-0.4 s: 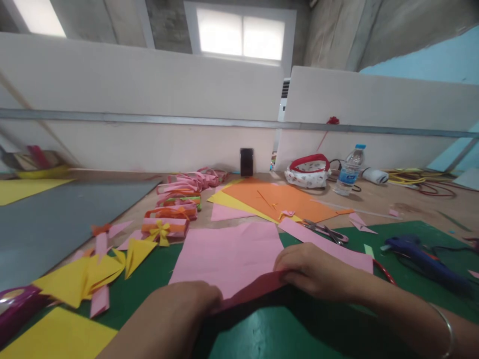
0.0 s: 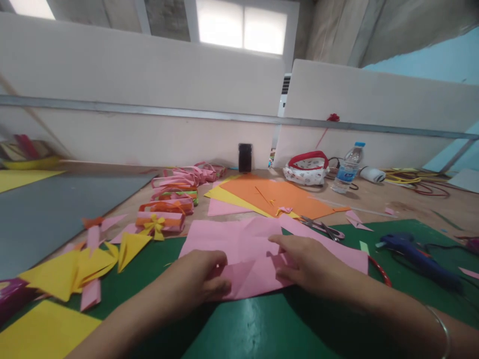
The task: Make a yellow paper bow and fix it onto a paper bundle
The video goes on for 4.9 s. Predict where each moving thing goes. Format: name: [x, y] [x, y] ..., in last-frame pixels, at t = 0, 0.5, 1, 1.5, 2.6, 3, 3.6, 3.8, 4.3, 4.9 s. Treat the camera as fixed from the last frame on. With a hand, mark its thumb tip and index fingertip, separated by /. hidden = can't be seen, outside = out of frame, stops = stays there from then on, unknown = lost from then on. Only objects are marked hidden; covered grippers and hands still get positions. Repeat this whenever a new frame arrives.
large pink paper sheet: [239, 257] [242, 254] [243, 255] [244, 263] [242, 278] [246, 284] [247, 283] [245, 283] [246, 283] [227, 280]
left hand: [224, 283]/[216, 288] [242, 283]/[237, 262] [210, 278]/[209, 234] [227, 267]/[238, 248] [242, 288]/[236, 262] [238, 289]/[247, 254] [238, 288]/[236, 249] [235, 287]/[225, 243] [238, 284]/[237, 244] [220, 267]/[208, 237]
right hand: [281, 273]/[266, 246] [253, 294]/[254, 298] [272, 317]/[264, 309] [270, 306]/[269, 316] [261, 273]/[262, 275] [266, 272]/[260, 280] [262, 256]/[266, 261] [276, 264]/[276, 270] [264, 260]/[261, 261] [265, 265]/[266, 269]

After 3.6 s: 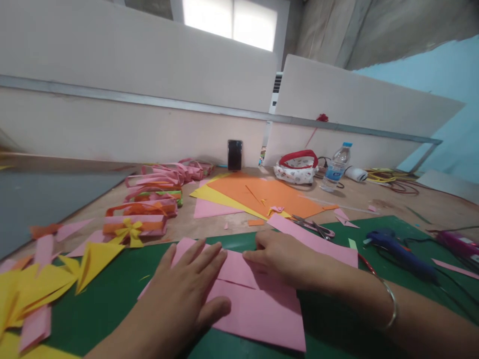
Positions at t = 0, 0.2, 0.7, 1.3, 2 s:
large pink paper sheet: [238, 291] [235, 292] [238, 291] [216, 290] [246, 216]
left hand: [228, 299]/[226, 254] [225, 297]/[213, 247] [228, 294]/[227, 249] [208, 276]/[195, 242] unknown
right hand: [255, 260]/[258, 265] [269, 269]/[269, 275] [257, 265]/[253, 266] [257, 270]/[258, 274] [256, 219]/[256, 226]

